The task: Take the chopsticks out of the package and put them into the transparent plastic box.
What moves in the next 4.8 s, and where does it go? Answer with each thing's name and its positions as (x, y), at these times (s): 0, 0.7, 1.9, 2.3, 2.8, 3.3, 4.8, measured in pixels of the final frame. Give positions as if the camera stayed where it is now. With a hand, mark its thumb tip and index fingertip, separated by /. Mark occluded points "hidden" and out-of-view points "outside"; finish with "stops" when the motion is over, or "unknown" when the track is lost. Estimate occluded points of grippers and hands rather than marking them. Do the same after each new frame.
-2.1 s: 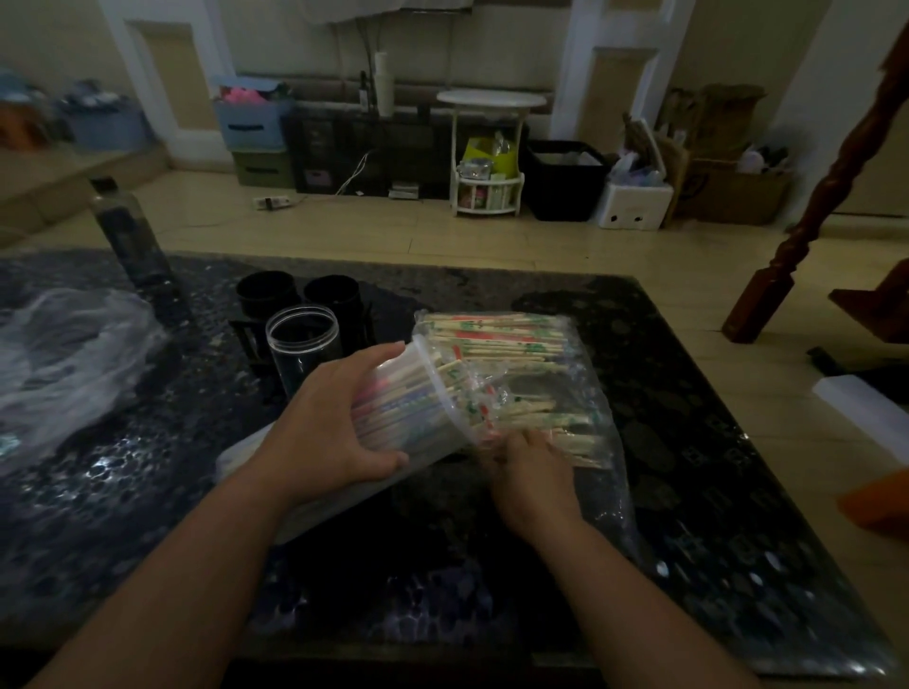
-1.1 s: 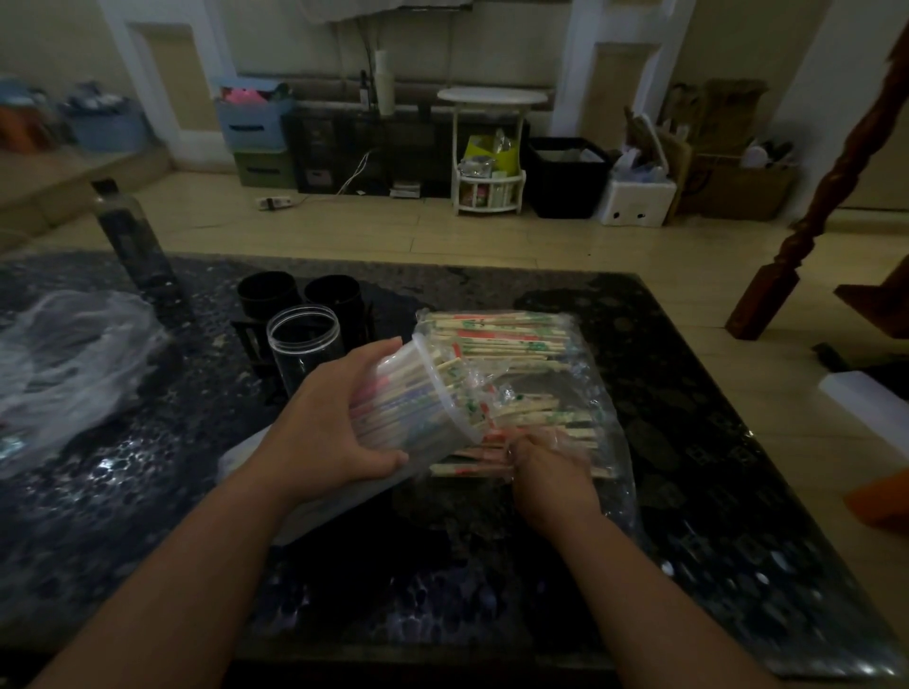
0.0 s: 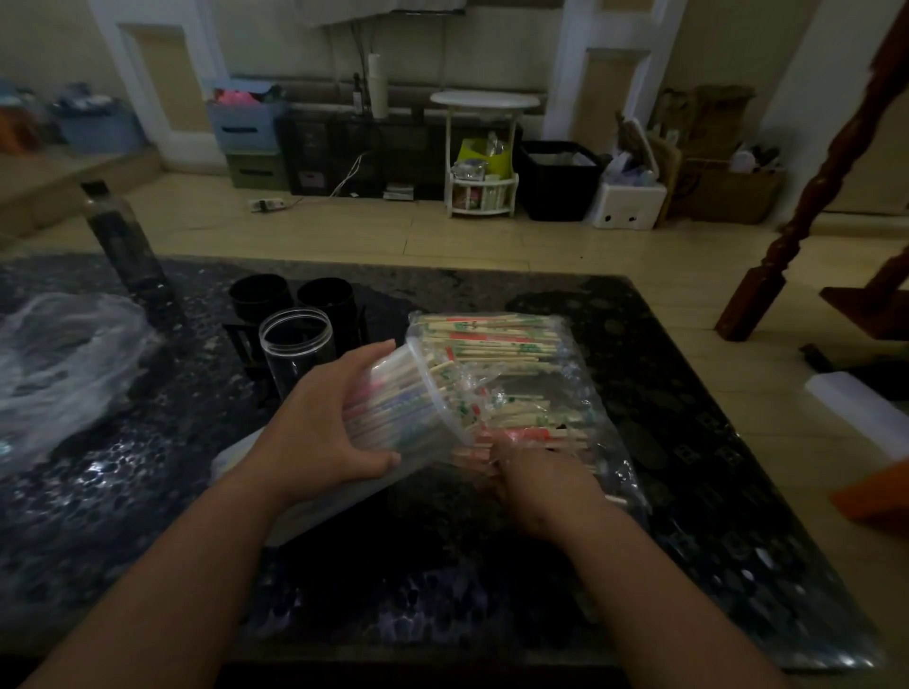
tall transparent plastic box: (355, 440) (355, 447) (356, 450) (356, 456) (364, 461) (364, 460) (399, 397)
bunch of wrapped chopsticks: (523, 469) (530, 400) (570, 356) (562, 358) (510, 392) (476, 397) hidden
left hand: (402, 461)/(404, 342) (404, 472)/(414, 352) (404, 491)/(424, 365) (402, 492)/(421, 367) (412, 503)/(438, 376) (413, 502)/(437, 379) (421, 404)/(368, 270)
right hand: (484, 478)/(484, 456) (501, 398)/(527, 398) (540, 331)/(518, 348) (511, 342)/(502, 359) (470, 385)/(468, 378) (487, 370)/(499, 361) (418, 467)/(424, 401)

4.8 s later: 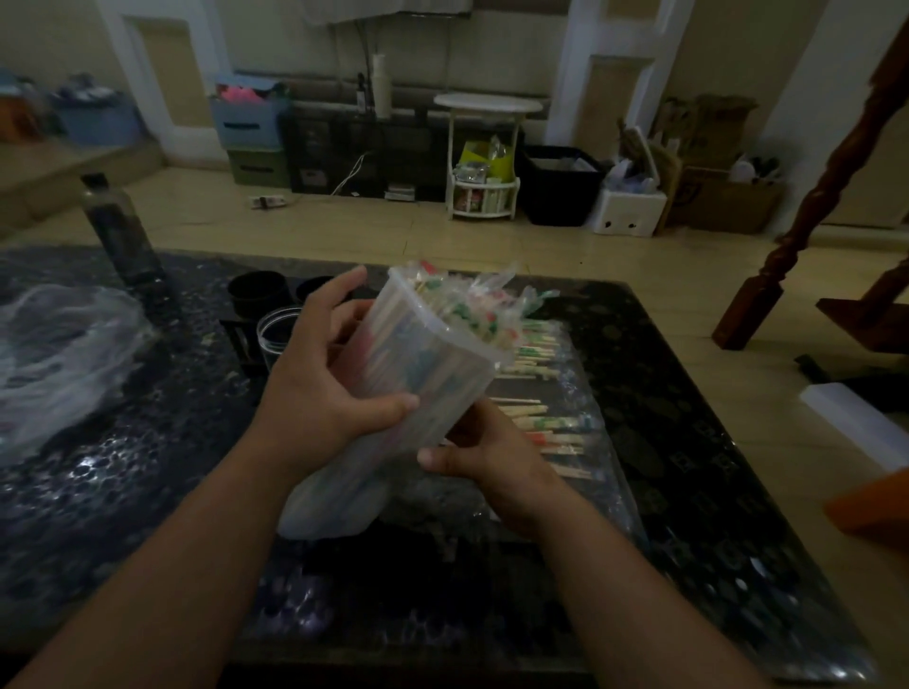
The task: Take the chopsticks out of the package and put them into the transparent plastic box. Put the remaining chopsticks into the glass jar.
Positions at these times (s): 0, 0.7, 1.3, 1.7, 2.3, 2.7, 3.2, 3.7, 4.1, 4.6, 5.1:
tall transparent plastic box: (398, 398) (569, 301) (699, 293) (686, 319) stops
clear glass jar: (278, 341) (278, 341) (278, 341) (278, 341) (278, 341) (278, 341) (300, 352) (334, 343) (350, 380) (373, 367) (373, 370)
left hand: (420, 405)/(369, 270) (522, 307)/(513, 269) (642, 297)/(619, 263) (632, 319)/(609, 287) (502, 349)/(479, 311) (354, 359)/(291, 324) (344, 363)/(246, 338) (363, 384)/(304, 314) (380, 426)/(324, 342) (394, 411)/(340, 322) (396, 415)/(344, 326)
right hand: (415, 468)/(422, 402) (528, 336)/(599, 270) (660, 307)/(725, 277) (650, 349)/(702, 322) (591, 373)/(590, 367) (530, 406)/(527, 392) (502, 424)/(497, 421) (503, 513)/(499, 513) (498, 509)/(508, 505) (473, 462)/(465, 444) (478, 475)/(461, 470)

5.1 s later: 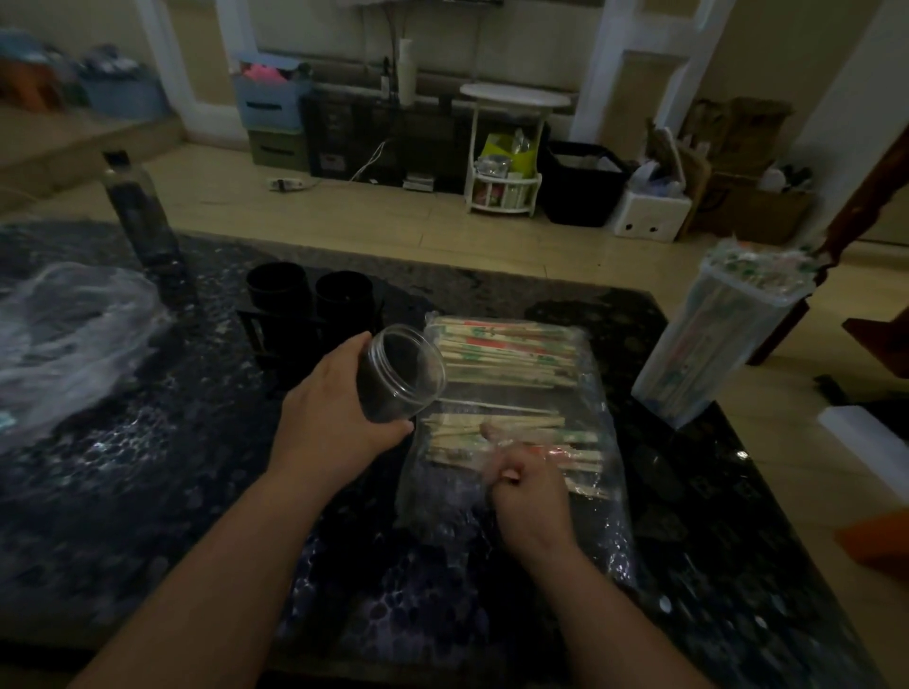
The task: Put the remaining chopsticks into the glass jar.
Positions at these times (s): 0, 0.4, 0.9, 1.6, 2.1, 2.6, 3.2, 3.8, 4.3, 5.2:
clear glass jar: (392, 376) (401, 383) (405, 380) (408, 379) (406, 380) (400, 379) (399, 393) (396, 396) (413, 398) (414, 400)
bunch of wrapped chopsticks: (518, 463) (520, 463) (514, 466) (510, 476) (523, 493) (557, 517) (538, 453) (570, 407) (562, 401) (475, 409)
left hand: (413, 424)/(365, 328) (419, 432)/(372, 336) (421, 426)/(376, 333) (427, 427)/(379, 332) (425, 428)/(378, 333) (417, 429)/(372, 332) (415, 437)/(380, 348) (419, 437)/(385, 345) (427, 442)/(406, 348) (436, 443)/(411, 348)
right hand: (493, 490)/(478, 486) (493, 486)/(490, 423) (497, 473)/(480, 445) (500, 478)/(499, 462) (491, 495)/(480, 465) (476, 497)/(490, 485) (478, 455)/(512, 458) (541, 363)/(526, 391) (551, 367)/(542, 392) (558, 364)/(555, 368)

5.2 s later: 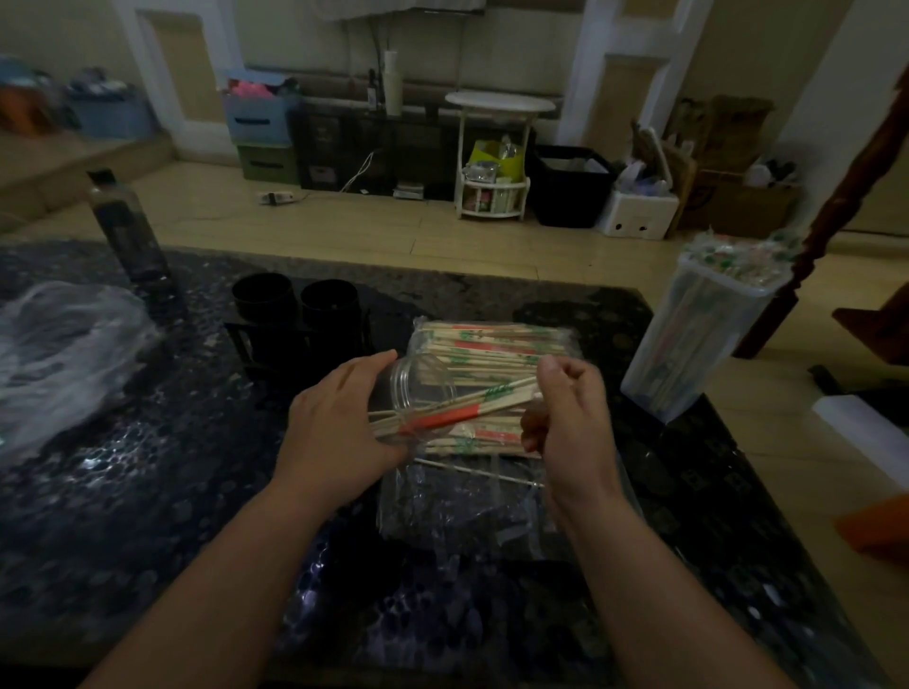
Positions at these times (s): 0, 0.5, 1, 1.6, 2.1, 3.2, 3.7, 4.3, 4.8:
clear glass jar: (399, 403) (391, 399) (387, 392) (386, 392) (382, 390) (387, 393) (389, 396) (380, 397) (391, 397)
bunch of wrapped chopsticks: (457, 409) (448, 403) (439, 400) (439, 398) (436, 396) (442, 398) (444, 405) (427, 397) (442, 396)
bunch of wrapped chopsticks: hidden hidden hidden (499, 445) (500, 468) (540, 506) (548, 395) (553, 384) (461, 412)
left hand: (421, 445)/(393, 352) (410, 444)/(380, 346) (406, 440)/(372, 341) (405, 439)/(372, 339) (401, 440)/(367, 339) (406, 442)/(371, 340) (422, 429)/(376, 349) (397, 438)/(363, 347) (406, 438)/(377, 348)
right hand: (538, 361)/(536, 366) (551, 383)/(530, 381) (489, 506)/(511, 503) (484, 487)/(465, 444) (480, 484)/(481, 472) (487, 499)/(488, 481) (533, 381)/(548, 397) (557, 344)/(525, 371) (523, 379)/(530, 385)

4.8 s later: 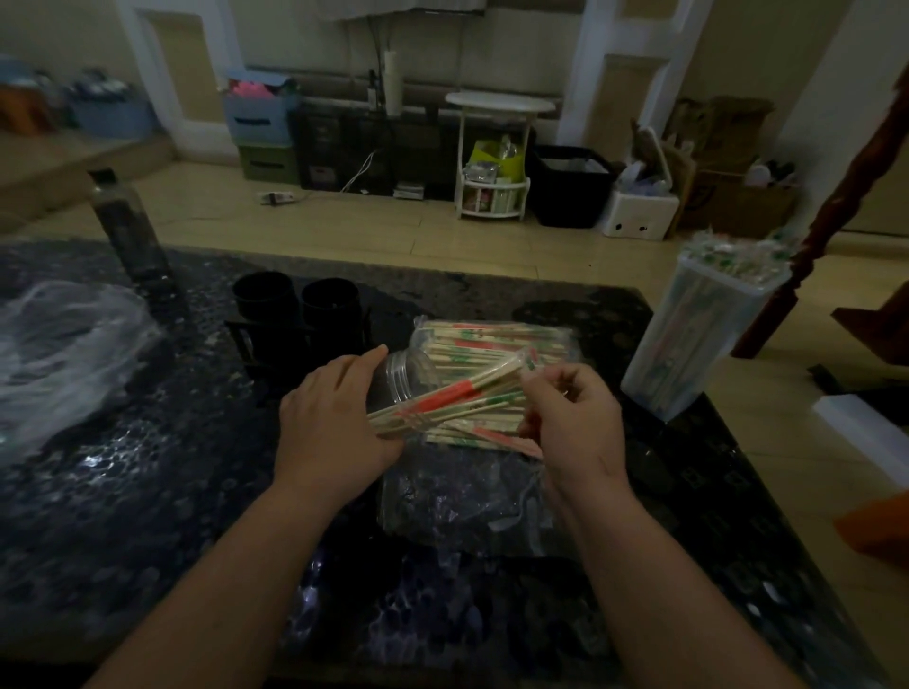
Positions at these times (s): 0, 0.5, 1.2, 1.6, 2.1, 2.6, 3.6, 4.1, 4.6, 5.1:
clear glass jar: (392, 395) (392, 395) (389, 390) (380, 386) (385, 389) (381, 390) (386, 389) (381, 389) (374, 397) (379, 406)
bunch of wrapped chopsticks: (462, 409) (443, 412) (438, 401) (431, 398) (435, 399) (433, 400) (437, 399) (432, 403) (430, 412) (429, 420)
bunch of wrapped chopsticks: hidden hidden hidden (505, 443) (501, 461) (514, 485) (504, 502) (519, 500) (527, 452) (559, 384)
left hand: (407, 435)/(378, 346) (413, 439)/(379, 345) (412, 436)/(369, 339) (407, 435)/(361, 339) (411, 437)/(367, 339) (409, 440)/(366, 340) (412, 438)/(366, 338) (407, 440)/(364, 340) (402, 443)/(356, 349) (401, 450)/(365, 360)
right hand: (524, 377)/(531, 383) (518, 386)/(513, 376) (491, 507)/(514, 500) (488, 464)/(484, 438) (480, 470)/(470, 465) (489, 481)/(488, 465) (461, 499)/(465, 469) (487, 489)/(478, 474) (456, 443)/(487, 446) (531, 363)/(528, 398)

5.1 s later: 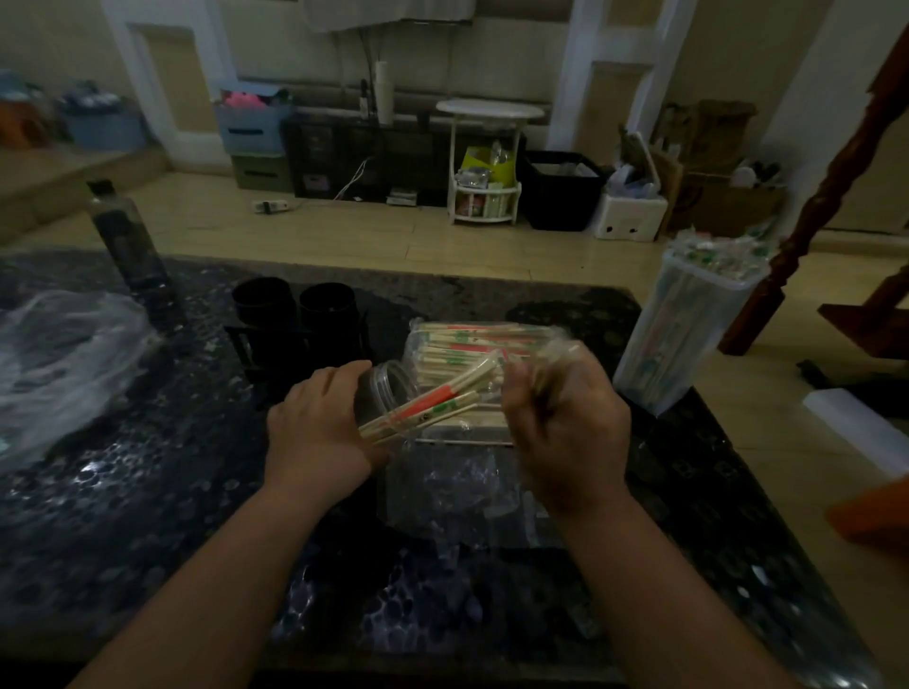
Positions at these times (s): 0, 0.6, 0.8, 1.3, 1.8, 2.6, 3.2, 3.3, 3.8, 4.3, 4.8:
clear glass jar: (378, 403) (378, 409) (380, 409) (386, 407) (385, 405) (377, 399) (370, 389) (373, 387) (374, 387) (369, 386) (376, 389)
bunch of wrapped chopsticks: (425, 399) (423, 407) (420, 410) (437, 403) (439, 399) (428, 385) (420, 373) (419, 370) (421, 371) (416, 369) (423, 374)
bunch of wrapped chopsticks: (547, 374) (574, 385) (552, 385) (501, 398) (447, 414) (435, 400) (427, 388) (427, 383) (428, 384) (424, 381) (432, 386)
bunch of wrapped chopsticks: hidden hidden hidden hidden hidden (498, 423) (498, 423) (498, 423) (499, 429) (495, 449) (516, 472)
left hand: (399, 445)/(363, 360) (391, 449)/(365, 355) (388, 448)/(368, 357) (389, 448)/(377, 355) (398, 442)/(373, 355) (398, 444)/(358, 350) (395, 434)/(347, 343) (398, 430)/(348, 342) (399, 431)/(350, 344) (395, 432)/(346, 343) (403, 433)/(353, 343)
right hand: (521, 354)/(519, 388) (576, 336)/(550, 372) (570, 331)/(545, 366) (541, 354)/(543, 360) (498, 386)/(490, 380) (505, 511)/(516, 496) (470, 464)/(470, 433) (470, 460)/(467, 430) (465, 441)/(471, 420) (473, 456)/(476, 440) (476, 475)/(477, 449)

